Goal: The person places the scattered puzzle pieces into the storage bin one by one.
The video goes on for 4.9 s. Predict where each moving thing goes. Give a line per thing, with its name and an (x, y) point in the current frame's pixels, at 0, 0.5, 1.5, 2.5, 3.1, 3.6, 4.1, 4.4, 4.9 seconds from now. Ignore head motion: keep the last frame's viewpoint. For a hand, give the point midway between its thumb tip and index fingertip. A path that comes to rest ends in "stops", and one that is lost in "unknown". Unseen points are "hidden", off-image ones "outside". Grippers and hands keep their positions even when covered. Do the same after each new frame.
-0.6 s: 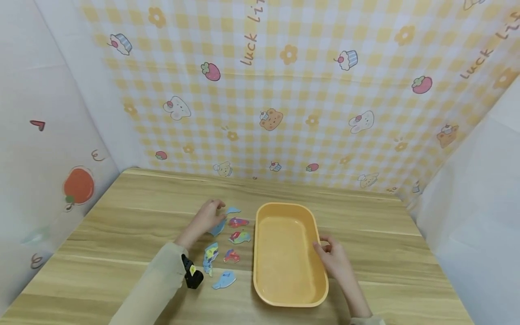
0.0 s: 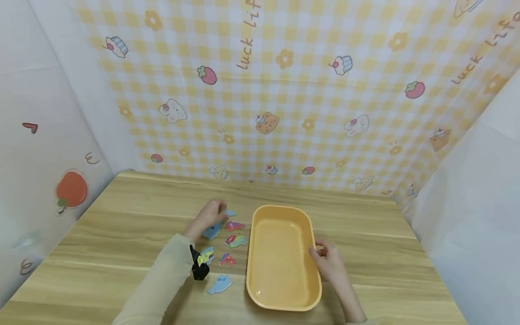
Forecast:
small light blue puzzle piece: (230, 214) (230, 215) (237, 208) (285, 218) (291, 228) stops
left hand: (223, 212) (222, 216) (234, 209) (281, 220) (284, 225) (284, 227) (274, 217) (260, 210) (247, 210)

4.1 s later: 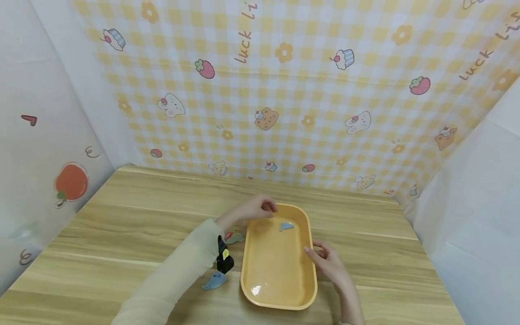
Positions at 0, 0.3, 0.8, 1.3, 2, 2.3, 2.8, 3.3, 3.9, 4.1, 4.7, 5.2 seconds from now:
red and purple puzzle piece: (230, 222) (230, 222) (230, 222) (230, 222) (233, 221) (234, 221) (233, 220) (233, 216) (242, 206) (246, 203) (269, 208) (273, 215)
left hand: (272, 215) (257, 208) (244, 207) (235, 213) (227, 222) (226, 224) (226, 224) (226, 221) (235, 209) (240, 205) (263, 207) (268, 217)

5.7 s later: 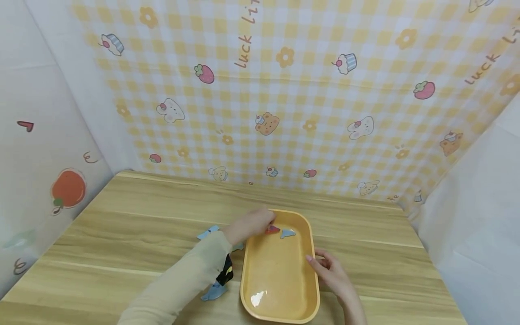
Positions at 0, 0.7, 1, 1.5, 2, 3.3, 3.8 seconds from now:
left hand: (267, 229) (263, 232) (263, 232) (267, 223) (244, 217) (228, 249) (229, 247)

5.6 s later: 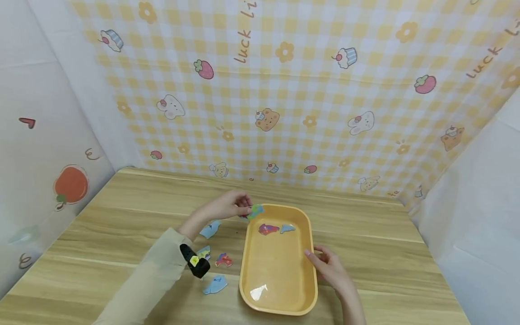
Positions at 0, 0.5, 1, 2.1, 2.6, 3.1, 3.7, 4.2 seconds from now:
green, red and blue puzzle piece: (253, 212) (271, 213) (286, 224) (287, 239) stops
left hand: (248, 211) (266, 211) (281, 220) (284, 234) (285, 234) (285, 232) (266, 217) (232, 213)

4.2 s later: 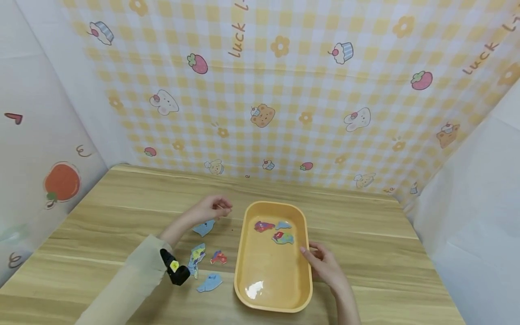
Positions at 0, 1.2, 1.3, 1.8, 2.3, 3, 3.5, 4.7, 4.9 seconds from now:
wide light blue puzzle piece with dark mark: (204, 228) (208, 224) (208, 223) (211, 221) (224, 214) (252, 213) (265, 222) (262, 241) (262, 241)
left hand: (227, 211) (200, 231) (201, 230) (207, 222) (219, 214) (248, 213) (261, 221) (258, 237) (255, 237)

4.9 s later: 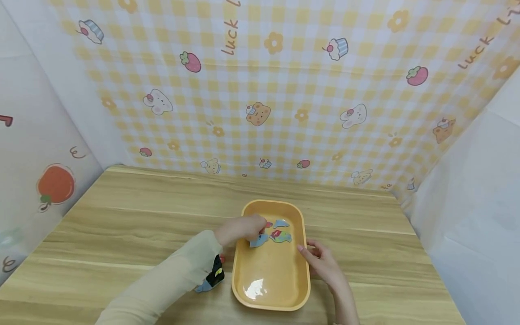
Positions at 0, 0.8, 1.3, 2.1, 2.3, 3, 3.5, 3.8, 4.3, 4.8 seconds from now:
long blue and yellow puzzle piece: (193, 260) (193, 260) (193, 260) (193, 260) (193, 260) (192, 261) (186, 261) (187, 259) (195, 254) (212, 245)
left hand: (252, 237) (255, 239) (255, 226) (200, 246) (194, 255) (194, 256) (189, 254) (190, 249) (199, 243) (216, 234)

